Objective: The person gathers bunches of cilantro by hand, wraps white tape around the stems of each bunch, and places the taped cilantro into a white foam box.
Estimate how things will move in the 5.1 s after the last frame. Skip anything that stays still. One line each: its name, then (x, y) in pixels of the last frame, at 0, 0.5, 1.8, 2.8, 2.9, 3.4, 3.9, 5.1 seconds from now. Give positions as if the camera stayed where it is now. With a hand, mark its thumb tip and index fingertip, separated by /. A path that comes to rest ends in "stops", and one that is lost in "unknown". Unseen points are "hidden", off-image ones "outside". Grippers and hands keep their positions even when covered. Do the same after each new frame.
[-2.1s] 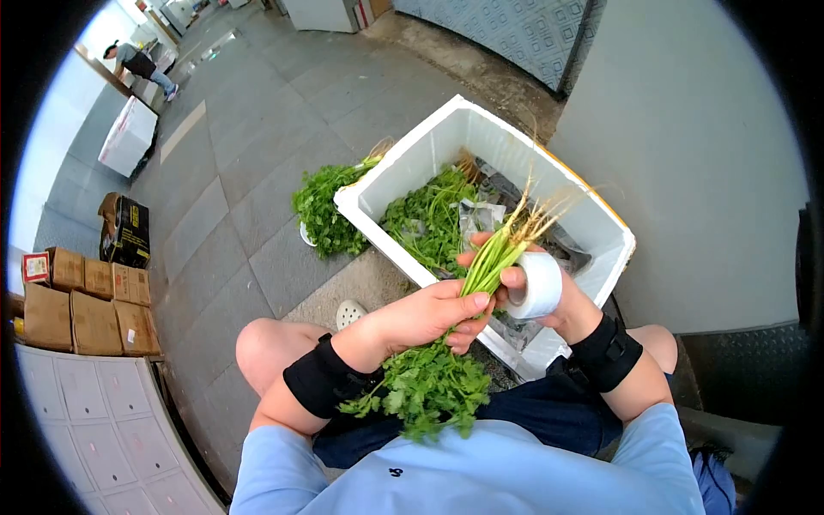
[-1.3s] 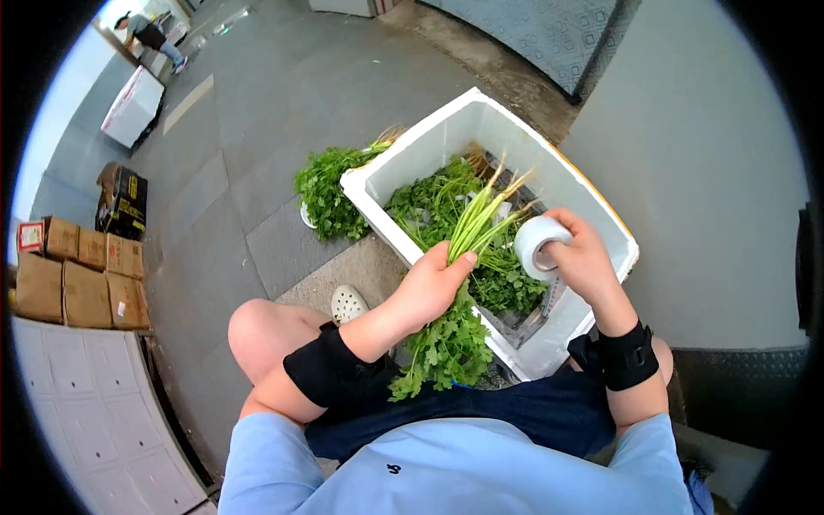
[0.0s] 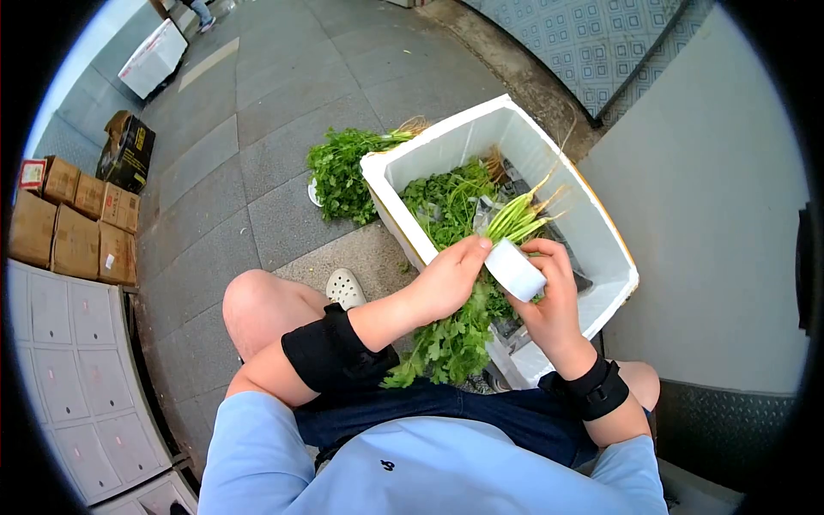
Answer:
white tape roll: (515, 270) (511, 276) hidden (515, 250) (516, 248) (513, 241) (483, 213) (531, 277)
cilantro bunch with roots: (474, 260) (468, 245) (490, 291) (492, 304) (489, 301) (484, 291) (471, 273) (493, 262)
left hand: (489, 243)/(491, 250) (475, 224)/(480, 237) (515, 277)/(519, 290) (528, 307)/(531, 264) (529, 302)/(533, 261) (513, 296)/(508, 259) (488, 261)/(472, 220) (495, 225)/(515, 240)
right hand: (511, 291)/(525, 266) (499, 307)/(529, 281) (514, 285)/(525, 249) (529, 268)/(530, 249) (528, 268)/(525, 233) (535, 251)/(546, 213) (481, 232)/(499, 190) (518, 278)/(530, 249)

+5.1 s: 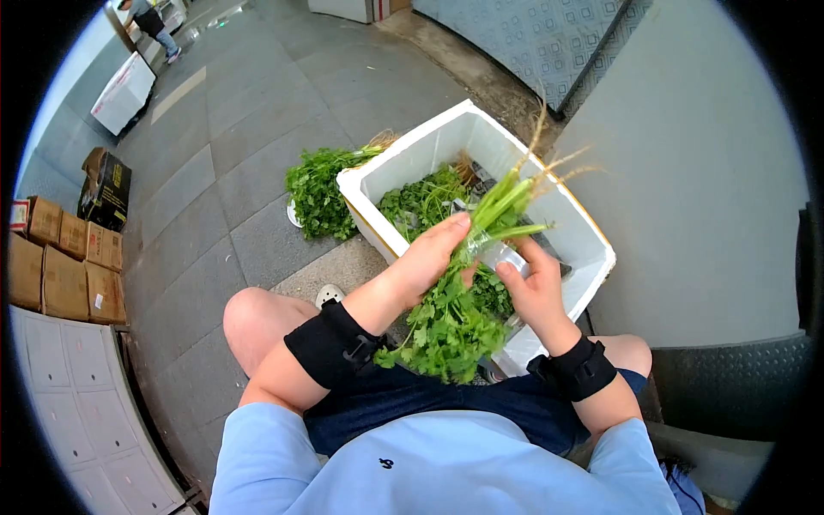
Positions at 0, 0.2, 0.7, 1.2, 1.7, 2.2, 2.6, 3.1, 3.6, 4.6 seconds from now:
white tape roll: (507, 261) (514, 266) (512, 267) (517, 258) (515, 259) (530, 259) (523, 258) (526, 259) (525, 253) (518, 248)
cilantro bunch with roots: (471, 252) (474, 263) (477, 264) (490, 257) (487, 263) (500, 264) (493, 258) (493, 263) (493, 254) (494, 261)
left hand: (468, 218)/(488, 230) (483, 236)/(496, 246) (482, 248)/(483, 255) (488, 244)/(494, 243) (487, 272)/(485, 252) (498, 261)/(506, 260) (496, 251)/(498, 244) (491, 254)/(496, 250) (485, 241)/(495, 244) (489, 245)/(492, 251)
right hand: (495, 263)/(503, 236) (488, 263)/(497, 243) (487, 262)/(494, 240) (495, 253)/(499, 242) (492, 255)/(497, 242) (508, 262)/(508, 244) (502, 263)/(506, 252) (509, 259)/(520, 257) (517, 254)/(522, 246) (506, 256)/(516, 255)

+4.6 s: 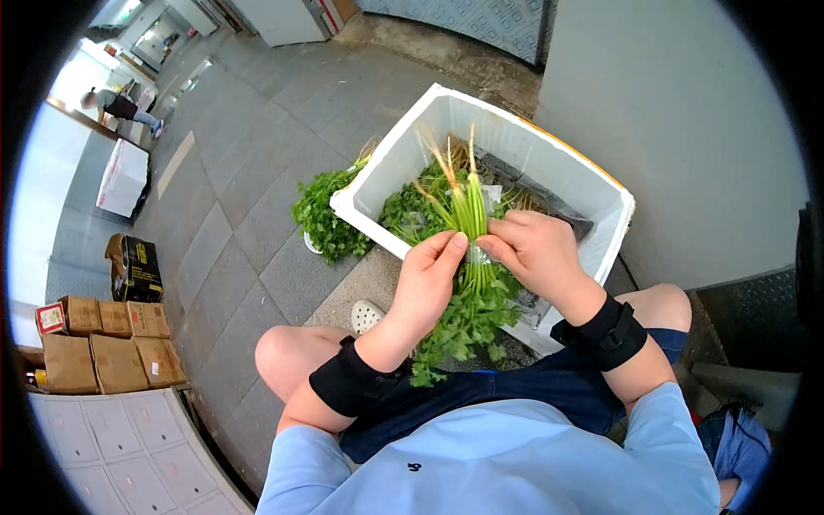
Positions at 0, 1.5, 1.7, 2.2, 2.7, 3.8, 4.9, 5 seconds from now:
white tape roll: (496, 232) (502, 234) (501, 236) (503, 238) (500, 244) (562, 200) hidden hidden
cilantro bunch with roots: (474, 252) (476, 255) (475, 254) (472, 251) (461, 254) (415, 248) (475, 271) (464, 272)
left hand: (463, 238)/(473, 241) (468, 241)/(481, 233) (477, 254)/(482, 238) (465, 244)/(474, 232) (467, 245)/(473, 238) (436, 220)/(440, 221) (463, 232)/(489, 250) (441, 215)/(463, 241)
right hand: (483, 245)/(497, 240) (488, 246)/(501, 224) (485, 246)/(502, 228) (488, 255)/(491, 226) (490, 251)/(484, 230) (555, 187)/(556, 180) (493, 247)/(497, 236) (497, 253)/(506, 237)

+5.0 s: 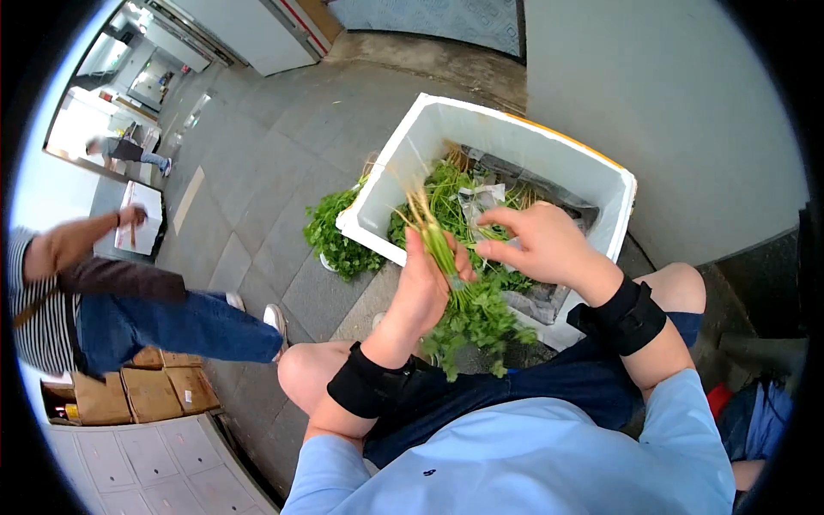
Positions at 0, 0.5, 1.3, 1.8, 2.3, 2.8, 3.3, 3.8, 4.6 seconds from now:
white tape roll: hidden hidden (509, 306) (533, 300) (642, 206) (628, 173) (630, 172) (620, 170) (620, 170)
cilantro bunch with roots: (453, 278) (463, 260) (298, 206) hidden hidden hidden hidden hidden hidden
left hand: (424, 227)/(450, 248) (460, 246)/(468, 238) (301, 208)/(298, 202) (312, 189)/(313, 186) (348, 291)/(352, 263) (434, 345)/(437, 315) (429, 324)/(433, 298) (370, 215)/(384, 210) (414, 217)/(411, 201)
right hand: (481, 256)/(493, 238) (462, 287)/(477, 285) (492, 322)/(497, 301) (526, 310)/(509, 283) (646, 205)/(649, 202) (633, 171)/(636, 178) (637, 166)/(644, 172) (490, 236)/(488, 232) (416, 244)/(423, 232)

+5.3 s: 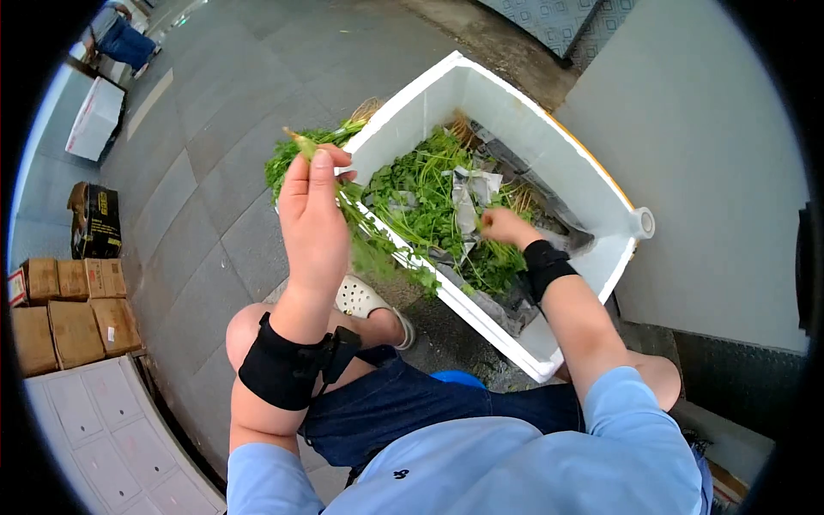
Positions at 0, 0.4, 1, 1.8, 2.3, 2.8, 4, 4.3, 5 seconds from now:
cilantro bunch with roots: (348, 212) (392, 230) (404, 237) (331, 229) (355, 233) (365, 226) (420, 278) (427, 243) (400, 219)
left hand: (319, 154)/(343, 159) (384, 173)/(398, 165) (391, 180)/(397, 181) (306, 159)/(318, 170) (352, 175)/(353, 166) (377, 174)/(376, 174) (447, 234)/(456, 213) (433, 210)/(435, 191) (409, 170)/(415, 192)
right hand: (479, 233)/(486, 226) (464, 177)/(453, 149) (428, 158)/(423, 137) (438, 245)/(439, 242) (467, 239)/(472, 238) (481, 191)/(479, 192) (412, 198)/(394, 196) (403, 179)/(380, 169) (476, 246)/(472, 246)

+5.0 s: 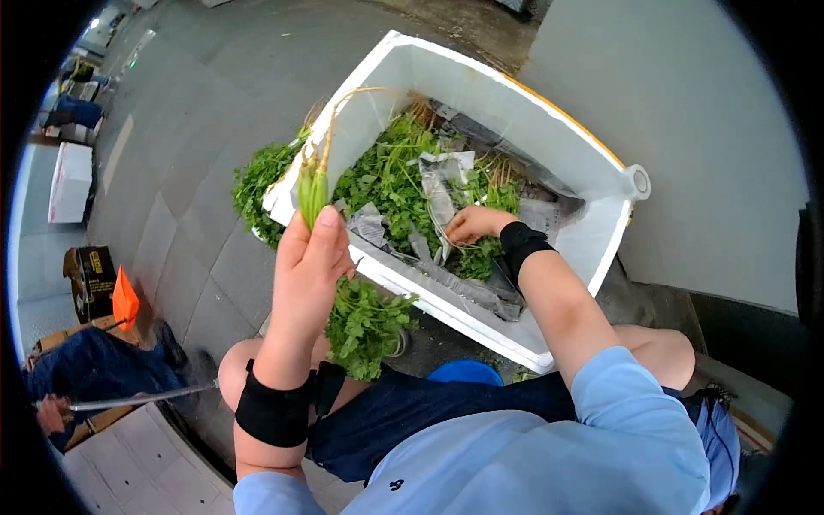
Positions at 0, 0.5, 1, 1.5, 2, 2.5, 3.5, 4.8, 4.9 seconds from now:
cilantro bunch with roots: (330, 264) (353, 251) (353, 245) (350, 266) (348, 271) (333, 279) (369, 240) (357, 342) (356, 355)
left hand: (327, 207)/(341, 228) (353, 202)/(364, 230) (346, 193)/(356, 216) (332, 209)/(352, 201) (350, 252)/(346, 222) (312, 231)/(328, 235) (358, 204)/(376, 220) (315, 306)/(345, 250) (313, 300)/(353, 261)
right hand: (454, 238)/(451, 237) (492, 193)/(501, 186) (492, 137)/(485, 131) (334, 217)/(334, 210) (314, 242)/(335, 222) (492, 109)/(490, 116) (492, 196)/(496, 196) (346, 306)/(339, 281) (336, 324)/(332, 293)

